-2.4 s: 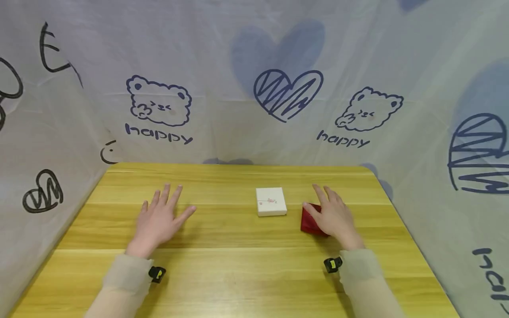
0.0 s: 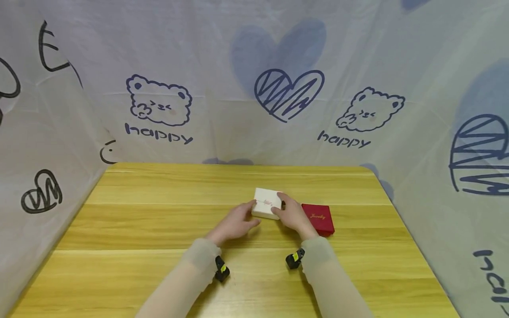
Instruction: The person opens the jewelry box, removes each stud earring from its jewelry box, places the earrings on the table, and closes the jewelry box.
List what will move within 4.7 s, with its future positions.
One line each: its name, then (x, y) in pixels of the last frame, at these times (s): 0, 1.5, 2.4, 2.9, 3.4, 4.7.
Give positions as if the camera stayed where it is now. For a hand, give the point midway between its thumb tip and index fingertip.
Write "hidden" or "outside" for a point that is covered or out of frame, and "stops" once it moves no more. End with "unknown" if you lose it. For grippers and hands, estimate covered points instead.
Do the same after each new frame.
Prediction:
white jewelry box lid with pink lettering: (267, 202) (238, 225) stops
white jewelry box base with black insert: (266, 216) (238, 243) stops
left hand: (256, 206) (225, 225) (226, 229) (226, 229) (227, 226) (231, 226)
right hand: (272, 198) (245, 219) (245, 223) (246, 222) (242, 223) (241, 226)

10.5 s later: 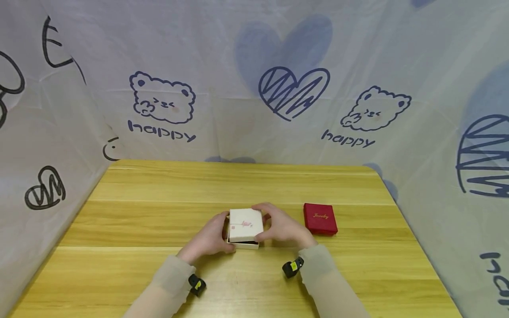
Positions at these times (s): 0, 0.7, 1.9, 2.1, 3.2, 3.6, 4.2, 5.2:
white jewelry box lid with pink lettering: (246, 223) (251, 207) (250, 194) stops
white jewelry box base with black insert: (244, 244) (244, 233) stops
right hand: (252, 219) (257, 204) (256, 192) (255, 193) (258, 202) (254, 219) (254, 226) (253, 226)

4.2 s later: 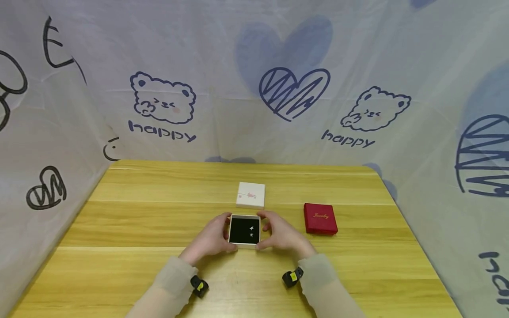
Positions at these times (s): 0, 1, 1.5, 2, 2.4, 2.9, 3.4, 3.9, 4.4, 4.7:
left hand: (234, 226) (235, 223) (239, 213) (247, 220) (250, 223) (251, 224) (251, 224) (250, 225) (245, 223) (241, 220)

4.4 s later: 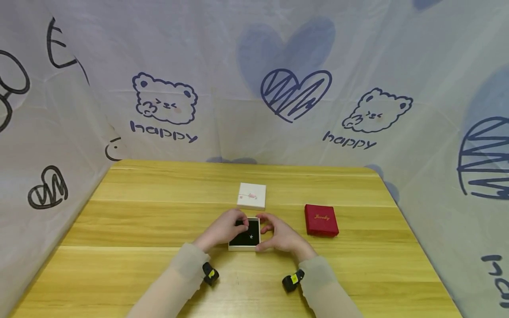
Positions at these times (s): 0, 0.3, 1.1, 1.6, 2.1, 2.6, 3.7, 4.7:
silver star stud earring: (247, 227) (243, 224) (201, 213) (182, 211) (175, 211) (176, 213) hidden hidden
left hand: (246, 224) (242, 221) (203, 210) (185, 207) (178, 208) (179, 210) (192, 197) (241, 226)

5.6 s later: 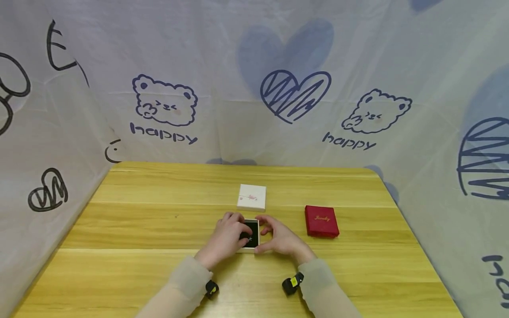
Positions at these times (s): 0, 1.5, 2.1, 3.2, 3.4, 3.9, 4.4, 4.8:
silver star stud earring: (250, 238) (250, 239) (248, 238) (194, 215) (185, 213) (177, 210) (180, 216) (181, 216)
left hand: (249, 233) (249, 234) (248, 235) (196, 212) (189, 209) (180, 208) (182, 212) (183, 213)

